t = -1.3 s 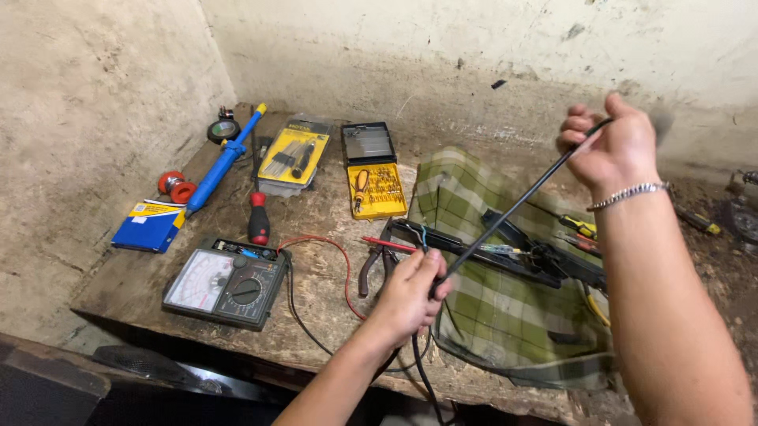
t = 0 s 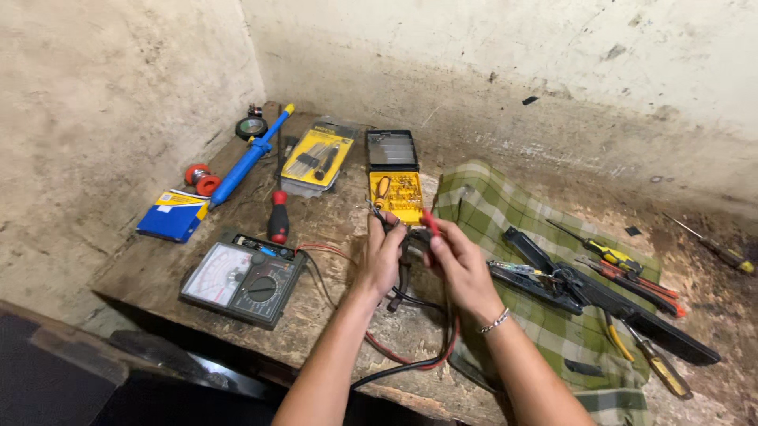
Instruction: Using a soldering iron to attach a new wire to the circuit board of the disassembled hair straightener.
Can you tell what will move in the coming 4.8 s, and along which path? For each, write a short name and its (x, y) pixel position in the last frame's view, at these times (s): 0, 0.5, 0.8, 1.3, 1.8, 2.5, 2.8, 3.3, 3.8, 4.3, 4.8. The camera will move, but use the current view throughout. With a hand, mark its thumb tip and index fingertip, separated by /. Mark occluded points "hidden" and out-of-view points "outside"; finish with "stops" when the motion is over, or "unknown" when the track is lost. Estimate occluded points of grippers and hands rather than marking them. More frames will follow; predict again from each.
black power cord: (448, 319) (452, 325) (454, 315) (452, 324) (445, 323) (449, 329) (452, 324) (450, 339) (442, 314) (439, 309) (443, 340)
red multimeter probe: (432, 226) (427, 236) (458, 218) (445, 257) (440, 258) (451, 264) (444, 258) (433, 247) (430, 251) hidden hidden
black multimeter probe: (383, 220) (397, 236) (417, 248) hidden hidden (406, 241) (420, 250) hidden hidden hidden hidden
left hand: (404, 225)/(398, 223) (419, 242)/(411, 234) (438, 258)/(429, 253) (440, 269)/(433, 253) (440, 267)/(429, 255) (429, 253)/(422, 248) (437, 261)/(428, 253) (431, 270)/(427, 259) (436, 259)/(419, 245) (431, 251)/(415, 241) (425, 274)/(418, 249)
right hand: (438, 238)/(423, 222) (433, 253)/(424, 227) (463, 230)/(454, 204) (444, 234)/(439, 235) (448, 238)/(450, 254) (435, 276)/(431, 272) (456, 247)/(457, 238) (423, 245)/(440, 250) (437, 244)/(448, 254) (436, 243)/(442, 255) (410, 260)/(422, 267)

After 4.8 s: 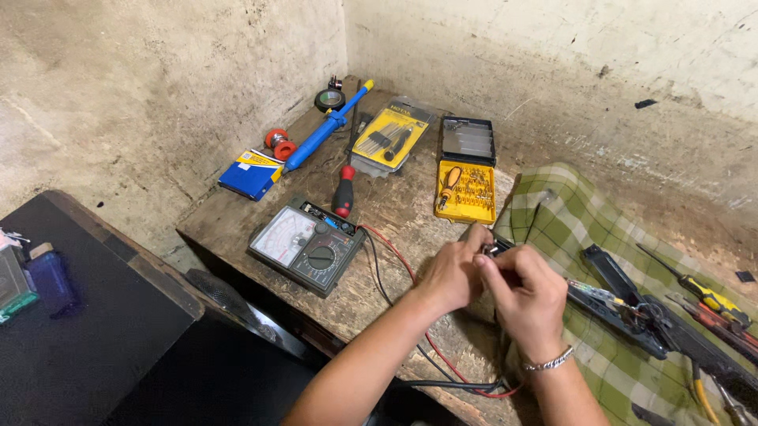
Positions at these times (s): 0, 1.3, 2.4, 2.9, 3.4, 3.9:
black power cord: (499, 349) (505, 321) (488, 287) (489, 280) (510, 293) (509, 315)
red multimeter probe: hidden hidden (480, 284) (472, 269) hidden hidden
black multimeter probe: hidden hidden (429, 216) (437, 213) (459, 228) (458, 228)
left hand: (491, 276)/(487, 249) (499, 263)/(490, 253) (448, 217)/(451, 222) (457, 212)/(461, 220) (474, 231)/(469, 233) (484, 234)/(475, 235)
right hand: (479, 259)/(490, 269) (501, 246)/(509, 256) (451, 291)/(449, 279) (471, 273)/(473, 265) (483, 262)/(506, 247) (539, 242)/(527, 220)

